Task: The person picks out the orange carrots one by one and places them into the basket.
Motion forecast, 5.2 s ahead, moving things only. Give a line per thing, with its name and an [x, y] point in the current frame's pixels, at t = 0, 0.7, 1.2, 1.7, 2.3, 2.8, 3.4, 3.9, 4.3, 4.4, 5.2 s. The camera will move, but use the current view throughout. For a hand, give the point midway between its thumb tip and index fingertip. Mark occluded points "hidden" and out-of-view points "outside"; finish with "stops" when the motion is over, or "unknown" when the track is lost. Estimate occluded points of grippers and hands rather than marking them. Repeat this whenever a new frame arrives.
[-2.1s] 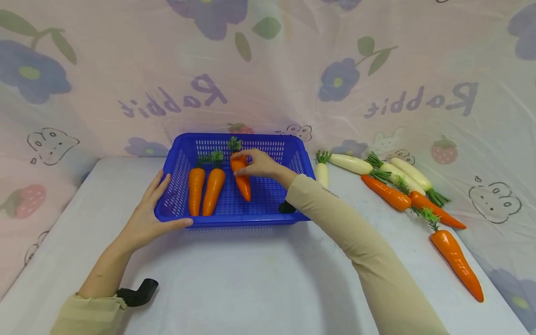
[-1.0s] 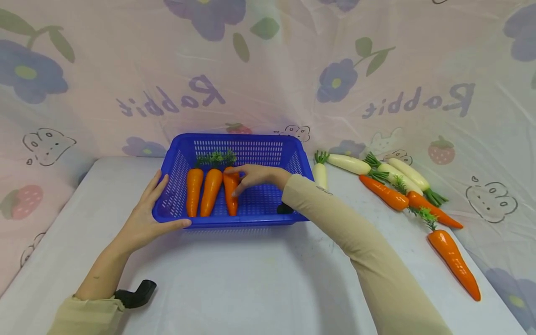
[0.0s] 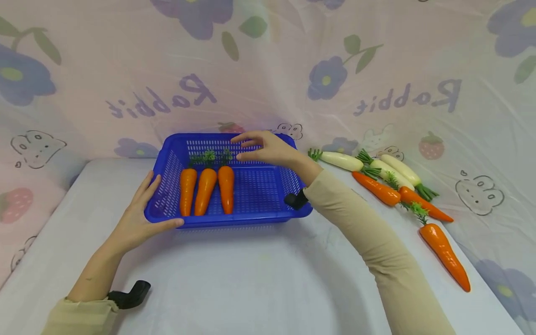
orange toy carrot: [378, 189] [378, 189] [378, 189] [378, 189] [378, 189] [378, 189] [378, 189] [375, 186] [371, 187] [368, 189] [362, 207]
right hand: [236, 150] [261, 144] [285, 149] [301, 155] [323, 168] [342, 175] [368, 181] [383, 187] [385, 185] [380, 186] [363, 194]

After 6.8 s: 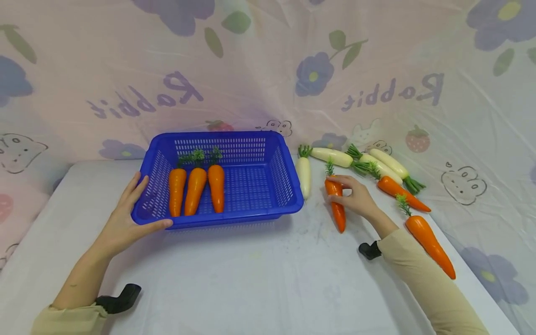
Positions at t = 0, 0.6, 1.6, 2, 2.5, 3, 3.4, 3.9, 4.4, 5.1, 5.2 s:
orange toy carrot: [337, 204] [335, 194] [320, 175] [308, 164] [291, 152] [273, 149] [261, 149] [244, 154] [239, 165] [236, 178] [236, 179]
right hand: [331, 188] [330, 177] [314, 157] [301, 145] [283, 133] [263, 130] [250, 129] [234, 137] [229, 150] [226, 166] [226, 168]

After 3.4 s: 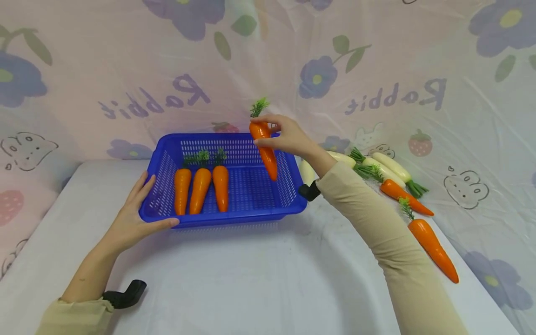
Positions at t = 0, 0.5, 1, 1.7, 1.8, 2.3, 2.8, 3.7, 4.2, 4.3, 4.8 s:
orange toy carrot: [265, 150] [250, 155] [244, 165] [241, 178] [241, 179] [242, 185] [238, 188] stops
right hand: [255, 131] [239, 138] [234, 151] [231, 166] [231, 168] [232, 174] [232, 178] [238, 158] [250, 151] [253, 150] [275, 154]

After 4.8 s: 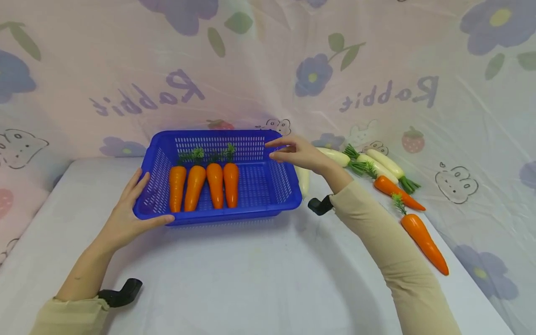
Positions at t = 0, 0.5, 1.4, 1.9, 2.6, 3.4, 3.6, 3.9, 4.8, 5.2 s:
orange toy carrot: [425, 242] [425, 242] [425, 242] [425, 242] [425, 242] [425, 242] [427, 241] [415, 235] [369, 215] [358, 213]
right hand: [270, 151] [290, 156] [326, 174] [346, 181] [378, 190] [404, 211] [407, 218] [401, 218] [361, 201] [352, 200]

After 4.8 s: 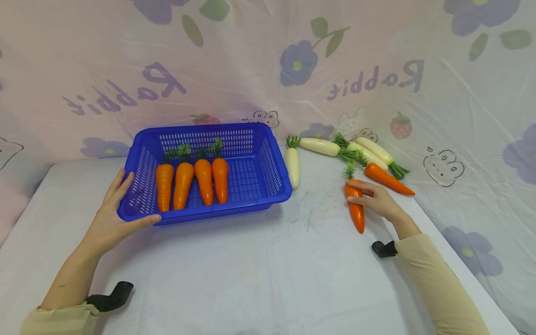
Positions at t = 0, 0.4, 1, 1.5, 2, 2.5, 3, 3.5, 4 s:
orange toy carrot: [356, 205] [344, 204] [331, 203] [326, 190] [317, 172] [302, 155] [283, 148] [261, 145] [241, 142]
right hand: [352, 191] [342, 190] [327, 187] [323, 173] [317, 153] [301, 136] [281, 130] [258, 130] [235, 127]

